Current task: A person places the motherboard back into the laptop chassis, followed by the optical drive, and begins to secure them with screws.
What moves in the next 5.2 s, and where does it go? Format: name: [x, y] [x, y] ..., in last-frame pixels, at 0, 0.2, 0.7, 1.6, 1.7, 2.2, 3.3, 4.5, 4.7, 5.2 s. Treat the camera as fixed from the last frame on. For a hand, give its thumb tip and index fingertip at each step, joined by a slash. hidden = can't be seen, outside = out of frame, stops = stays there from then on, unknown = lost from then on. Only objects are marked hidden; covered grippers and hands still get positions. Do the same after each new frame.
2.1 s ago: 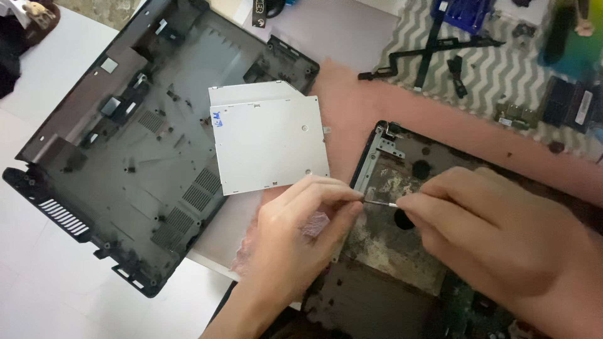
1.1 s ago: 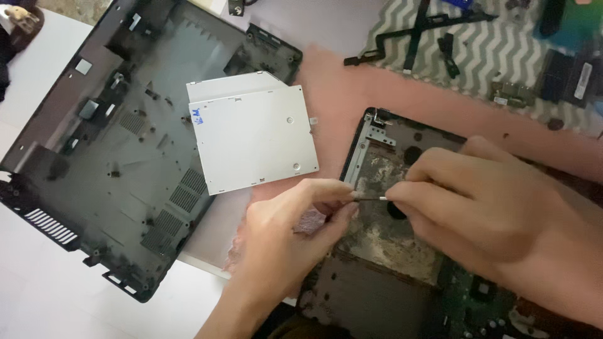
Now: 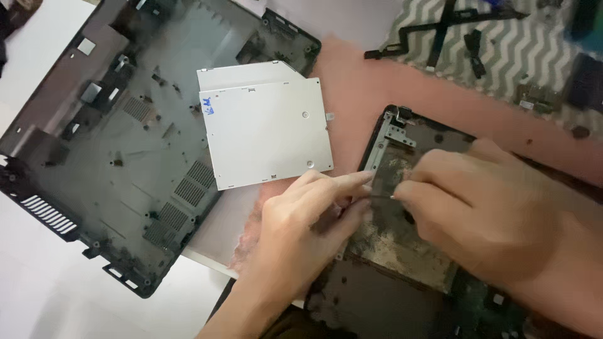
small silver precision screwdriver: [390, 197] [419, 177] [403, 194] [379, 176] [376, 170] [386, 163] [388, 155] hidden hidden hidden
left hand: [364, 201]/[370, 176] [360, 204]/[358, 175] [366, 213]/[355, 169] [325, 194]/[324, 182] [323, 194]/[323, 183] [332, 212]/[338, 200] [333, 220]/[343, 206] [340, 217]/[352, 199] [343, 219]/[353, 198] [341, 218]/[357, 202]
right hand: [413, 212]/[399, 196] [437, 198]/[410, 147] [381, 206]/[376, 223] [368, 193]/[404, 206] [366, 191]/[399, 206] [362, 191]/[373, 203] [391, 174]/[376, 152] [392, 185]/[415, 206] [396, 183]/[422, 217] [405, 163]/[418, 208]

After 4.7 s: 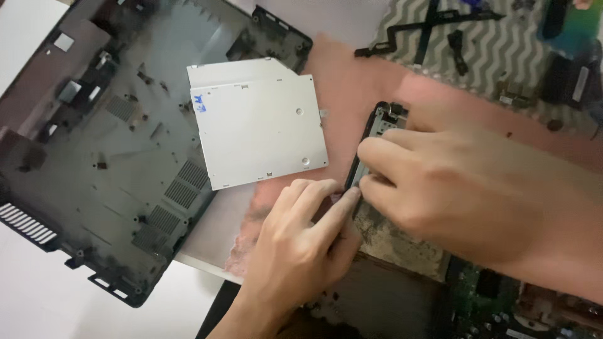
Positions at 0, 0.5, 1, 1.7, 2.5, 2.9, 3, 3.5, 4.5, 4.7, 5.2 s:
small silver precision screwdriver: hidden hidden hidden hidden hidden [404, 168] [402, 170] [397, 194] [426, 145] [426, 124] [406, 127]
left hand: [346, 211]/[356, 189] [344, 210]/[360, 193] [331, 210]/[346, 193] [351, 221]/[371, 189] [365, 207]/[360, 191] [372, 201]/[363, 189] [371, 200]/[358, 197] [366, 198]/[359, 189] [361, 190]/[369, 142] [359, 185]/[371, 141] [362, 192]/[372, 144]
right hand: [395, 174]/[421, 206] [403, 154]/[418, 197] [402, 154]/[414, 195] [502, 126]/[485, 107] [469, 85]/[463, 91] [387, 145]/[388, 152] [398, 142]/[406, 162] [395, 176]/[381, 144] [400, 154]/[370, 130] [422, 150]/[399, 117] [450, 142]/[426, 131]

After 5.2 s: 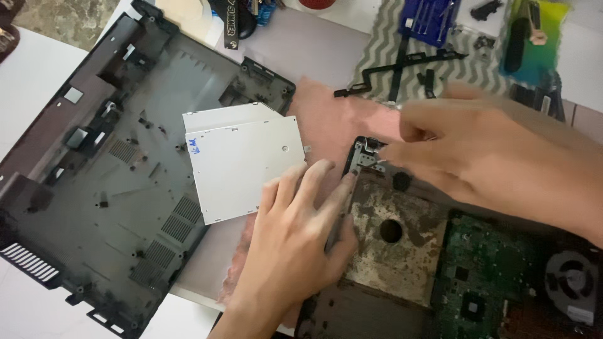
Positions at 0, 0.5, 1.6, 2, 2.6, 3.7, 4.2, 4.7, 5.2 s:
silver optical drive: [246, 163] [246, 163] [246, 163] [246, 163] [245, 167] [251, 208] [357, 238] [371, 242] [383, 238]
small silver precision screwdriver: [384, 159] [372, 160] hidden hidden hidden [519, 152] [515, 155] [524, 182] [505, 208]
left hand: [345, 222]/[351, 178] [345, 219]/[348, 178] [304, 200]/[304, 170] [282, 189]/[274, 158] [219, 163]/[167, 140] [218, 182]/[228, 171] [337, 223]/[322, 176] [374, 265]/[330, 193] [397, 305]/[351, 205]
right hand: [425, 172]/[402, 162] [389, 162]/[407, 166] [380, 151]/[398, 175] [381, 158]/[397, 158] [552, 88]/[542, 88] [496, 166]/[484, 157] [502, 167]/[512, 175] [510, 191]/[514, 198] [500, 218]/[491, 207]

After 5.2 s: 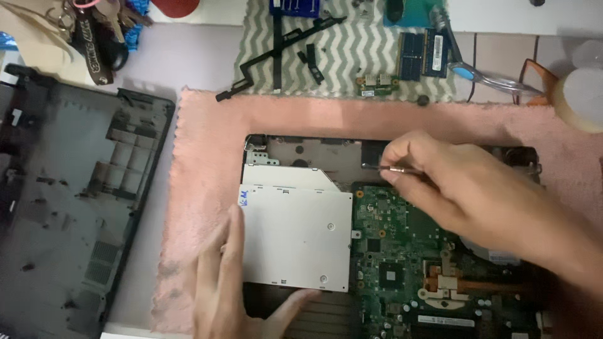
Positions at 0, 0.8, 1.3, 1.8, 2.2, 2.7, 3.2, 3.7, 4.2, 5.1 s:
silver optical drive: [295, 230] [302, 226] [304, 224] [305, 223] [299, 228] [294, 227] stops
small silver precision screwdriver: [401, 169] [436, 211] [400, 232] [372, 235] [421, 216] [432, 209] [478, 244] [427, 236] [386, 240] hidden
left hand: [318, 292]/[233, 213] [326, 294]/[228, 224] [322, 292]/[236, 220] [321, 294]/[234, 225] [341, 277]/[317, 242] [366, 242]/[366, 240] [366, 242]/[371, 240] [365, 243]/[370, 238] [371, 245]/[368, 240] [358, 253]/[364, 243]
right hand: [394, 182]/[392, 171] [421, 208]/[439, 231] [402, 237]/[392, 221] [391, 233]/[371, 220] [416, 235]/[403, 195] [452, 228]/[418, 185] [445, 250]/[413, 238] [401, 254]/[385, 241] [394, 250]/[369, 248] [394, 227]/[407, 257]

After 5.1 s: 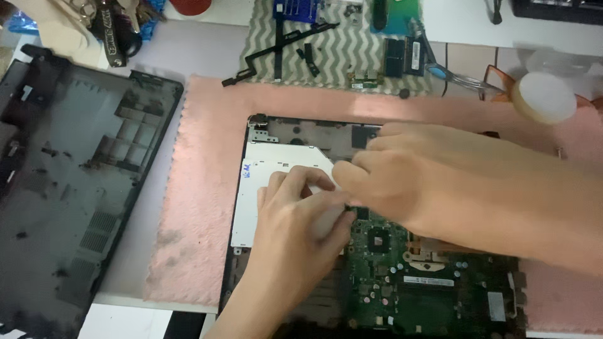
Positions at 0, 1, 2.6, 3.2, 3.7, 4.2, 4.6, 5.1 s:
yellow coin-cell battery with wire lead: hidden hidden hidden hidden hidden hidden outside [385, 56]
left hand: [349, 215]/[355, 204] [300, 202]/[302, 170] [234, 229]/[227, 204] unknown
right hand: [381, 186]/[392, 208] [342, 212]/[390, 199] [571, 179]/[533, 205] [583, 238]/[577, 212] [556, 226]/[567, 177] outside outside [427, 35]/[408, 30]

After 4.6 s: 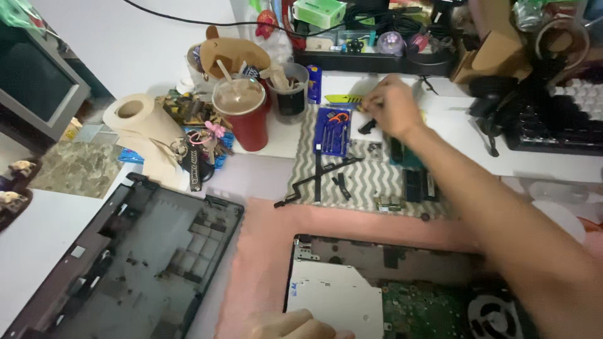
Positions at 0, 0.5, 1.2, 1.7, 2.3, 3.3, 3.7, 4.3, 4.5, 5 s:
yellow coin-cell battery with wire lead: [363, 105] [408, 200] [449, 329] [441, 314] [486, 322] outside outside [409, 322] [409, 321] hidden
left hand: [346, 327]/[342, 336] [375, 328]/[376, 307] outside [435, 328]/[438, 311] [425, 317]/[433, 314] outside outside [335, 315]/[333, 330] [334, 315]/[330, 327] [332, 314]/[342, 317]
right hand: [365, 107]/[364, 106] [438, 189]/[423, 183] [473, 323]/[451, 322] [452, 312]/[438, 315] [440, 312]/[429, 296] outside outside outside/[395, 330] outside/[396, 329] outside

